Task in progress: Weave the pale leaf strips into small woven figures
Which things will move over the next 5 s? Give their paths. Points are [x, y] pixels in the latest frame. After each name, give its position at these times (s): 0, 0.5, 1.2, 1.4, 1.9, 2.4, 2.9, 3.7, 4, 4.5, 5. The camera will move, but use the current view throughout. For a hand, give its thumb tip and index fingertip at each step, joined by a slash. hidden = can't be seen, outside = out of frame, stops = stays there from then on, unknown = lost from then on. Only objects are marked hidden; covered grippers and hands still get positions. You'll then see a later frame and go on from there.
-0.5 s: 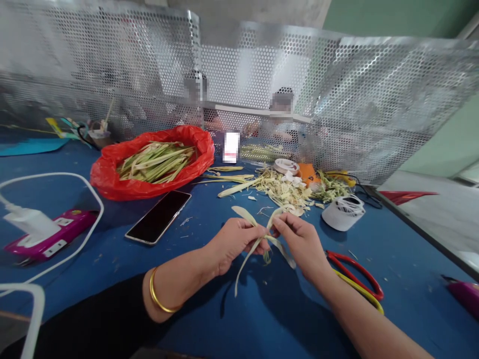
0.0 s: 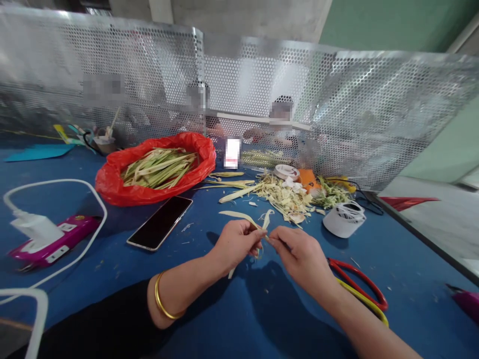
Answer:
pale woven leaf figure: [263, 234] [260, 231] [270, 249] [269, 251] [273, 253] [263, 222] [264, 227] [264, 235] [264, 232] [272, 247] [268, 234]
left hand: [269, 230]/[264, 239] [263, 219]/[264, 232] [278, 248]/[273, 252] [277, 247]/[274, 254] [280, 265]/[279, 277] [270, 227]/[270, 226] [272, 233]/[269, 231] [273, 230]/[266, 232] [269, 224]/[266, 229] [283, 248]/[275, 253] [272, 243]/[267, 216]
right hand: [271, 237]/[273, 250] [268, 236]/[267, 248] [273, 227]/[280, 241] [284, 219]/[293, 240] [268, 237]/[270, 249] [260, 243]/[262, 250] [261, 245]/[275, 263] [272, 237]/[272, 251] [273, 234]/[271, 244] [272, 231]/[275, 239] [267, 233]/[266, 235]

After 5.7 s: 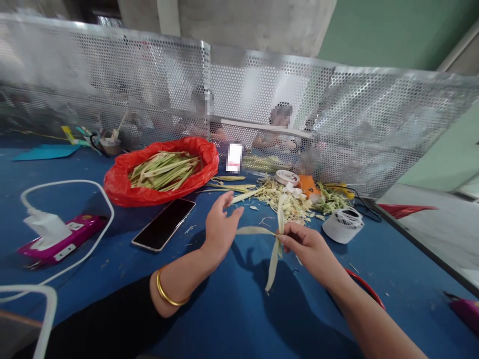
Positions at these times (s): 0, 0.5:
left hand: [245, 207]/[239, 194] [276, 233]/[274, 243]
right hand: [278, 234]/[284, 245] [276, 237]/[276, 233]

